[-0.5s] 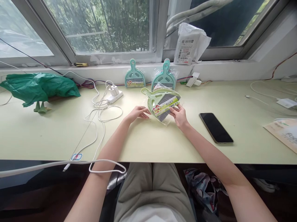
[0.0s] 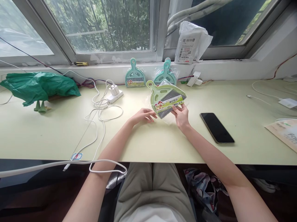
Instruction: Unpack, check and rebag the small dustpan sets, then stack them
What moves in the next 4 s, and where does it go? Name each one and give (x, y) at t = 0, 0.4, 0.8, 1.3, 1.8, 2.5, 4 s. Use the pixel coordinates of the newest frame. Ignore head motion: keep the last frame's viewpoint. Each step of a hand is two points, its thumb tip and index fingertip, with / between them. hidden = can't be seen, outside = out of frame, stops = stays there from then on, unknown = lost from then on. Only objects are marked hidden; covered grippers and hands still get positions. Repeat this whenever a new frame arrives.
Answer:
light green dustpan: (165, 97) (165, 97) (165, 97) (162, 101) (157, 105) (153, 112) (155, 108)
small green brush with grey bristles: (166, 99) (166, 99) (166, 99) (163, 102) (159, 106) (155, 113) (156, 110)
printed paper label strip: (168, 104) (169, 103) (168, 103) (166, 106) (164, 108) (161, 113) (185, 103)
clear plastic bag: (162, 96) (162, 96) (162, 96) (160, 95) (153, 98) (134, 104) (109, 111)
left hand: (155, 112)/(156, 115) (160, 117)/(158, 119) (156, 113)/(154, 115) (146, 104)/(148, 105) (139, 102)/(140, 100) (124, 96)/(125, 98) (147, 104)/(149, 105)
right hand: (172, 106)/(175, 101) (172, 105)/(176, 101) (172, 105)/(176, 101) (170, 106)/(172, 102) (167, 108)/(168, 104) (166, 112)/(164, 106) (188, 106)/(185, 104)

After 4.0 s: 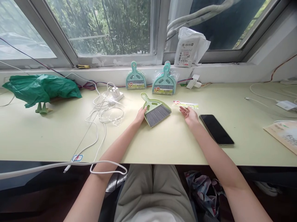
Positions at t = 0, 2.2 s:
light green dustpan: (155, 110) (153, 118)
small green brush with grey bristles: (156, 112) (183, 115)

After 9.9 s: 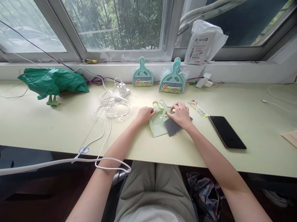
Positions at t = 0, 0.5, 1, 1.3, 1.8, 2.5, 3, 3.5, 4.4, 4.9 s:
light green dustpan: (159, 121) (169, 120) (170, 121) (171, 122) (171, 121) (165, 120) (167, 108) (157, 102) (156, 103) (163, 105)
small green brush with grey bristles: (172, 120) (170, 121) (171, 123) (172, 123) (172, 122) (165, 122) (167, 109) (157, 103) (156, 104) (163, 105)
printed paper label strip: (199, 109) (199, 109) (199, 109) (199, 109) (199, 109) (199, 109) (199, 109) (184, 108) (171, 120) (165, 113)
left hand: (155, 111)/(152, 116) (158, 113)/(156, 118) (154, 114)/(158, 111) (155, 113)/(159, 113) (154, 114)/(159, 113) (156, 108)/(159, 106) (161, 110)/(160, 106) (148, 100)/(148, 100) (150, 100)/(148, 101) (161, 110)/(154, 104)
right hand: (169, 112)/(171, 112) (165, 114)/(167, 114) (163, 115)/(165, 115) (163, 115)/(165, 116) (163, 116)/(165, 116) (171, 112)/(170, 116) (177, 102)/(176, 107) (177, 111)/(175, 107) (173, 115)/(174, 114) (169, 109)/(172, 109)

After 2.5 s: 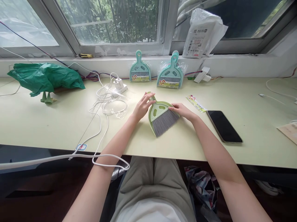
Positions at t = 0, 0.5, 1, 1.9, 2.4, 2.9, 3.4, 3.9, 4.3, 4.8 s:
light green dustpan: (162, 116) (165, 104) (154, 97) (154, 99) (160, 100) (159, 97) (159, 97) stops
small green brush with grey bristles: (163, 117) (165, 105) (154, 99) (154, 100) (160, 101) (159, 98) (160, 98) (161, 98) stops
printed paper label strip: (196, 104) (196, 104) (182, 103) (168, 115) (163, 108) (162, 105) (161, 105) (164, 104) stops
left hand: (153, 103)/(156, 102) (158, 105)/(157, 101) (145, 96)/(146, 96) (147, 96)/(146, 97) (158, 106)/(152, 100) (155, 103)/(149, 97) stops
right hand: (168, 107)/(168, 111) (175, 98)/(174, 102) (175, 107)/(173, 103) (171, 111)/(172, 110) (166, 105)/(170, 105) (170, 102)/(174, 98) (169, 103)/(176, 96) (164, 105)/(163, 103) (165, 104)/(165, 102) (166, 103)/(166, 102)

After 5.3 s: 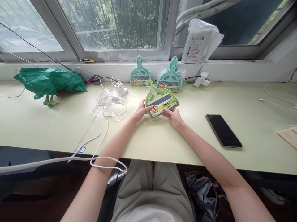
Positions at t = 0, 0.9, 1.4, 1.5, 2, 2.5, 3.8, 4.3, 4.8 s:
clear plastic bag: (112, 107) (112, 107) (112, 107) (112, 107) (112, 107) (112, 107) (125, 106) (139, 99) (136, 98)
left hand: (154, 107)/(150, 101) (154, 107)/(151, 101) (154, 108)/(151, 101) (154, 108)/(151, 101) (154, 108)/(151, 102) (155, 109)/(152, 101) (137, 107)/(139, 104) (141, 108)/(146, 109) (141, 108)/(143, 103)

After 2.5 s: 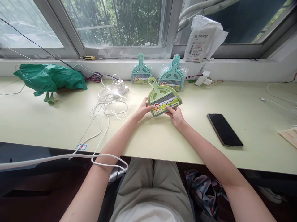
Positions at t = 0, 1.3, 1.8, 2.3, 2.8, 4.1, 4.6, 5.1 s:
light green dustpan: (163, 98) (165, 99) (165, 100) (162, 102) (161, 104) (162, 100) (163, 98) (165, 96)
small green brush with grey bristles: (164, 99) (165, 100) (165, 100) (163, 103) (162, 104) (163, 101) (164, 99) (166, 97)
clear plastic bag: (113, 105) (126, 104) (140, 98) (137, 97) (135, 96) (150, 84) (155, 84) (160, 84)
left hand: (156, 107)/(153, 100) (138, 106)/(139, 103) (142, 106)/(147, 107) (142, 106)/(144, 101) (143, 106)/(139, 97) (146, 96)/(147, 91) (153, 101)/(156, 96) (158, 104)/(161, 103)

